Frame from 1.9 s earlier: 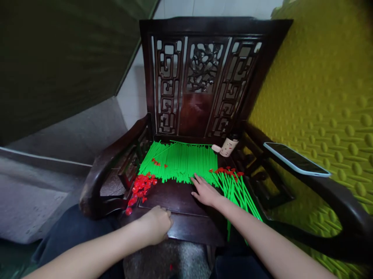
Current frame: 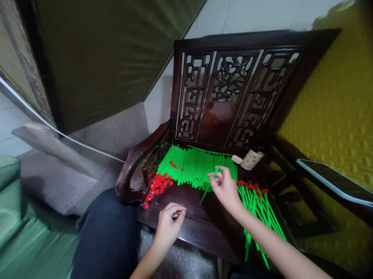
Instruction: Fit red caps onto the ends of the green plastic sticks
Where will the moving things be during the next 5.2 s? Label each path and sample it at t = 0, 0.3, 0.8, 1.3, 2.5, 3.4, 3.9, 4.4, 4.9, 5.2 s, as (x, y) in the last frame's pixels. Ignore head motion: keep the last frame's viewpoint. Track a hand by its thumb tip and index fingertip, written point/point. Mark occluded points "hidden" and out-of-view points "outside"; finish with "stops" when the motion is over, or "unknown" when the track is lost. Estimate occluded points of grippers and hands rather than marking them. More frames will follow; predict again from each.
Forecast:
green plastic stick: (210, 184) (210, 179) (219, 176) (210, 179) (225, 179) (212, 179) (213, 180) (212, 179) (215, 177) (215, 176)
small red cap: (183, 205) (182, 205) (181, 205) (177, 210) (177, 213) (177, 211) (175, 214) (175, 215) (176, 217) (176, 220)
left hand: (184, 210)/(188, 211) (184, 209)/(187, 209) (182, 209)/(179, 200) (178, 211)/(173, 202) (178, 221)/(173, 231) (176, 209)/(174, 203) (176, 213)/(173, 210) (175, 213)/(174, 209) (176, 214)/(173, 209) (178, 217)/(174, 210)
right hand: (211, 176)/(213, 168) (199, 190)/(201, 193) (195, 187)/(200, 188) (189, 189)/(195, 193) (190, 197)/(195, 199) (190, 186)/(195, 190) (187, 193)/(192, 197) (186, 193)/(191, 198) (185, 195)/(190, 198) (185, 197)/(189, 201)

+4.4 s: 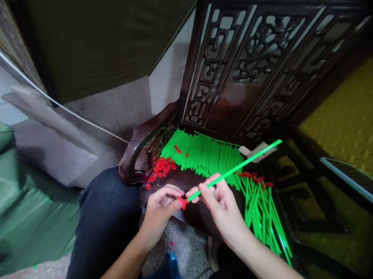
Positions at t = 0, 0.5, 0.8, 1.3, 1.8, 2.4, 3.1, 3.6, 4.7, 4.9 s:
green plastic stick: (234, 170) (238, 169) (239, 168) (231, 167) (242, 167) (225, 170) (259, 188) (232, 171) (264, 199) (266, 172)
left hand: (184, 200)/(182, 197) (185, 202)/(182, 196) (186, 205)/(182, 197) (185, 206)/(185, 199) (183, 198)/(182, 198) (185, 205)/(188, 203) (182, 199)/(184, 203) (181, 199)/(182, 199) (184, 203)/(183, 206) (189, 204)/(188, 206)
right hand: (200, 183)/(204, 188) (199, 184)/(203, 188) (198, 187)/(202, 191) (197, 185)/(200, 191) (196, 183)/(200, 188) (202, 179)/(202, 180) (191, 188)/(195, 197) (196, 185)/(198, 187) (199, 200)/(199, 206) (201, 193)/(202, 196)

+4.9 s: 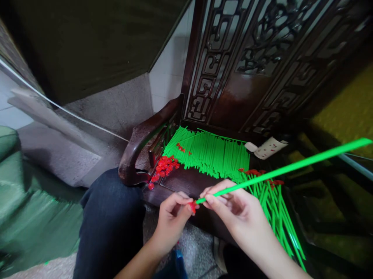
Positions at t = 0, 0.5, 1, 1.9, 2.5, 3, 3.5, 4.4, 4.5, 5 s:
green plastic stick: (280, 172) (279, 193) (282, 191) (270, 200) (281, 226) (278, 220) (270, 224) (249, 182) (245, 177) (240, 172)
small red cap: (192, 207) (184, 206) (192, 214) (184, 208) (193, 216) (183, 206) (187, 214) (182, 197) (185, 197) (191, 191)
left hand: (193, 205)/(192, 208) (189, 205)/(186, 205) (195, 212)/(192, 214) (186, 209)/(185, 207) (195, 216)/(192, 215) (185, 203)/(183, 198) (189, 214)/(189, 217) (183, 194)/(183, 199) (185, 194)/(187, 201) (187, 193)/(190, 202)
right hand: (205, 195)/(207, 198) (205, 203)/(209, 205) (208, 208)/(211, 213) (206, 205)/(210, 210) (213, 219)/(217, 231) (207, 213)/(205, 209) (212, 219)/(215, 226) (250, 171)/(244, 166) (253, 167)/(251, 163) (255, 158)/(254, 157)

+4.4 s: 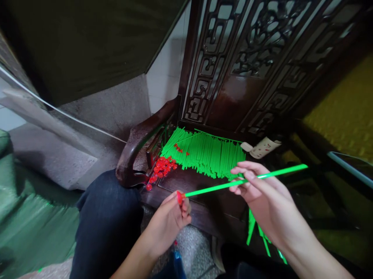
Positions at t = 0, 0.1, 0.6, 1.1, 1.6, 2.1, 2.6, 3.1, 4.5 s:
green plastic stick: (245, 181) (241, 177) (236, 172) (303, 188) hidden hidden hidden hidden hidden
small red cap: (180, 198) (183, 197) (189, 192) (298, 166) hidden hidden hidden hidden hidden
green plastic stick: hidden hidden hidden hidden hidden hidden hidden (199, 150) outside
left hand: (181, 194)/(181, 199) (183, 194)/(185, 202) (185, 194)/(188, 203) (186, 195)/(188, 207) (190, 193)/(191, 198) (194, 169)/(191, 162) (190, 162)/(187, 157) (183, 172)/(185, 172) (269, 193)/(258, 183)
right hand: (245, 171)/(240, 166) (248, 167)/(246, 163) (250, 158)/(249, 157) (303, 190)/(290, 184) (266, 220)/(262, 212) (247, 206)/(246, 199) (241, 205)/(240, 198) (225, 201)/(218, 194) outside/(353, 198)

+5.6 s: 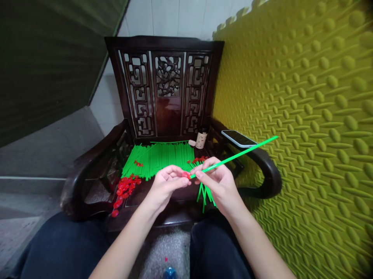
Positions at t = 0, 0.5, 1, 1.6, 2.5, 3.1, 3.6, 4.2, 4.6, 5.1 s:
green plastic stick: (233, 157) (249, 160) (265, 153) (267, 154) (258, 174) (240, 169) (243, 163) (226, 164) (222, 164) (234, 158)
small red cap: (186, 176) (187, 175) (188, 178) (189, 179) (189, 178) (190, 193) (194, 186) (187, 181) (188, 190) (192, 180)
left hand: (190, 181)/(185, 174) (189, 178)/(187, 176) (192, 181)/(190, 182) (190, 185)/(194, 184) (189, 184)/(192, 180) (193, 194)/(191, 188) (197, 188)/(194, 185) (188, 183)/(186, 179) (193, 192)/(188, 187) (192, 181)/(193, 175)
right hand: (196, 172)/(205, 171) (195, 173)/(206, 171) (194, 174)/(203, 174) (196, 174)/(206, 174) (200, 177)/(209, 178) (199, 188)/(210, 186) (201, 182)/(210, 181) (206, 169)/(209, 170) (205, 171)/(209, 174) (208, 165)/(211, 167)

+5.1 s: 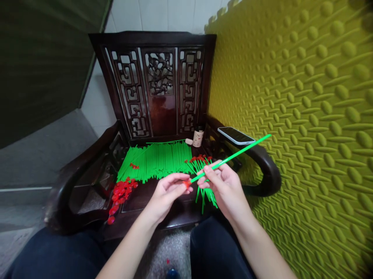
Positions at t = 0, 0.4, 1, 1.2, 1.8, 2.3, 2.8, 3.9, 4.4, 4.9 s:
green plastic stick: (231, 158) (232, 161) (233, 155) (229, 156) (248, 153) (235, 157) (243, 159) (226, 159) (221, 164) (222, 169)
small red cap: (187, 184) (188, 193) (191, 190) (193, 196) (190, 193) (197, 197) (190, 193) (193, 192) (192, 190) (182, 193)
left hand: (187, 185)/(189, 178) (191, 193)/(188, 189) (194, 194)/(193, 188) (196, 198)/(193, 192) (193, 193)/(190, 190) (198, 198)/(195, 188) (192, 192)/(190, 187) (195, 193)/(197, 188) (192, 189)/(193, 187) (182, 192)/(183, 188)
right hand: (203, 167)/(207, 168) (204, 172)/(210, 176) (207, 167)/(211, 170) (205, 168)/(210, 173) (201, 172)/(211, 176) (212, 168)/(217, 173) (204, 170)/(216, 173) (205, 169)/(213, 170) (201, 168)/(207, 168) (203, 171)/(202, 178)

